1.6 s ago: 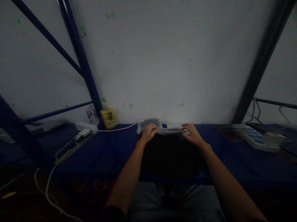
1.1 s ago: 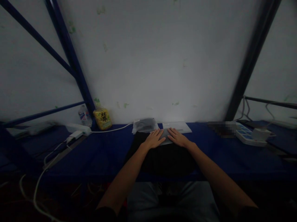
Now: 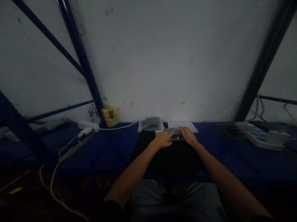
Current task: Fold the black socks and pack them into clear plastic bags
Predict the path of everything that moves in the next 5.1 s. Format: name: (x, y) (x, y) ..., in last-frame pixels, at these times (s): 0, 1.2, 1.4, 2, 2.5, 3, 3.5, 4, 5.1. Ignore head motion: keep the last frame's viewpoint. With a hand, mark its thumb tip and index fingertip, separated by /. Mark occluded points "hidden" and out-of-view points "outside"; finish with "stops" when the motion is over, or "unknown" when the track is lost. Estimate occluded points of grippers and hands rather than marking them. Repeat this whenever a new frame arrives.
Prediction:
clear bag with black socks: (174, 134) (152, 121) stops
black socks: (170, 157) (170, 157) (170, 157) (169, 150) (168, 150) (167, 149) (166, 142) (165, 153) (162, 155)
left hand: (171, 141)/(175, 133) (149, 127)/(152, 120) (153, 130)/(156, 124) (152, 135)/(151, 133) (152, 135)/(150, 133) (151, 133)/(151, 132) (148, 129)/(150, 127) (148, 159)/(153, 155) (149, 161)/(153, 156)
right hand: (180, 128)/(178, 128) (176, 134)/(176, 136) (174, 137)/(174, 135) (177, 134)/(174, 132) (176, 136)/(174, 134) (177, 134)/(175, 132) (180, 129)/(179, 127) (186, 157)/(180, 157) (164, 147)/(164, 149)

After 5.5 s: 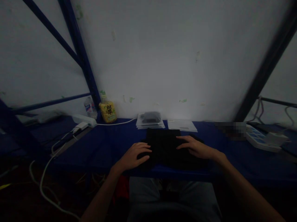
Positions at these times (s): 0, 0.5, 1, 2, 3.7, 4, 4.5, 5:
black socks: (168, 154) (178, 149) (163, 155) (169, 141) (180, 126) (178, 136) (178, 138) (184, 135)
clear plastic bag: (182, 125) (182, 125) (182, 125) (182, 125) (178, 133) (178, 131) (177, 129) (170, 129)
left hand: (149, 158)/(153, 152) (150, 171)/(153, 144) (150, 160)/(151, 143) (150, 145)/(153, 138) (176, 141)/(183, 139) unknown
right hand: (192, 149)/(177, 149) (188, 136)/(183, 134) (157, 147)/(151, 144) (175, 133)/(170, 129) (186, 132)/(183, 126) (185, 142)/(179, 140) (187, 147)/(178, 143) (191, 141)/(187, 134)

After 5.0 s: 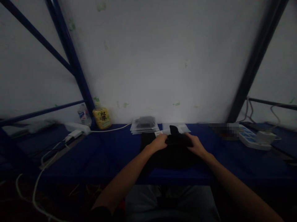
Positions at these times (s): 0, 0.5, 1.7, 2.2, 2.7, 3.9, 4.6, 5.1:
black socks: (178, 139) (169, 138) hidden hidden hidden hidden hidden (168, 131)
clear plastic bag: (162, 134) (160, 135) (174, 134) (174, 135) (176, 136) (177, 131) (170, 130) (169, 130)
left hand: (169, 143)/(171, 144) (167, 143)/(173, 140) (169, 145)/(183, 137) (168, 143)/(181, 136) (168, 145)/(180, 136) (166, 134)/(167, 134) (163, 132)/(165, 131) (161, 130)/(162, 130)
right hand: (185, 144)/(181, 138) (180, 146)/(171, 140) (168, 143)/(166, 136) (168, 143)/(167, 136) unknown

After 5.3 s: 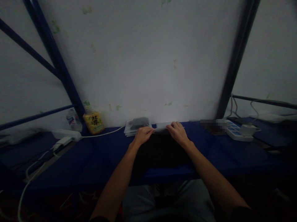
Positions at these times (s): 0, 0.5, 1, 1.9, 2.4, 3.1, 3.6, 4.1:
black socks: (161, 132) (163, 129) (162, 138) (163, 139) (163, 141) (163, 121) (143, 122) (143, 121)
clear plastic bag: (161, 130) (163, 128) (162, 138) (163, 139) (163, 139) (162, 121) (141, 123) (141, 122)
left hand: (154, 131)/(155, 131) (148, 129)/(149, 129) (165, 141)/(163, 132) (167, 143)/(163, 133) (167, 147)/(163, 134) (158, 124)/(163, 117) (148, 128)/(144, 120) (147, 128)/(143, 120)
right hand: (168, 129)/(168, 128) (179, 125)/(179, 124) (165, 138)/(163, 133) (168, 140)/(163, 138) (167, 141)/(163, 138) (179, 124)/(176, 125) (167, 139)/(164, 135) (168, 143)/(165, 139)

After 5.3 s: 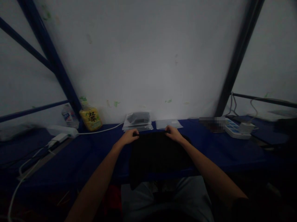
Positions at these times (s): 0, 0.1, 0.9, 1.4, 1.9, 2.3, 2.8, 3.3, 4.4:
black socks: (157, 151) (157, 148) (161, 148) (163, 153) (153, 158) (170, 150) (150, 152) (160, 149) (158, 137)
left hand: (139, 136)/(139, 135) (139, 132)/(139, 131) (139, 149)/(140, 148) (141, 150)/(142, 150) (141, 156)/(144, 153) (146, 164)/(151, 151) (155, 147)/(159, 147) (164, 137)/(169, 135) unknown
right hand: (167, 133)/(165, 131) (168, 130)/(167, 128) (182, 136)/(183, 135) (181, 131)/(181, 133) (175, 142)/(175, 141) (185, 139)/(187, 138) (165, 147)/(160, 147) (177, 153)/(167, 149) (177, 142)/(170, 137)

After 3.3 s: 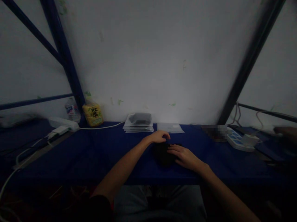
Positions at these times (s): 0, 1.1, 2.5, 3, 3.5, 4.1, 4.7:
black socks: (165, 154) (167, 140) hidden (167, 142) (169, 133) (177, 132) (166, 131)
clear plastic bag: (170, 128) hidden (169, 135) (173, 138) (170, 133) (174, 131) (166, 130)
right hand: (177, 158)/(167, 153) (178, 147)/(171, 141) (168, 144)/(161, 139) unknown

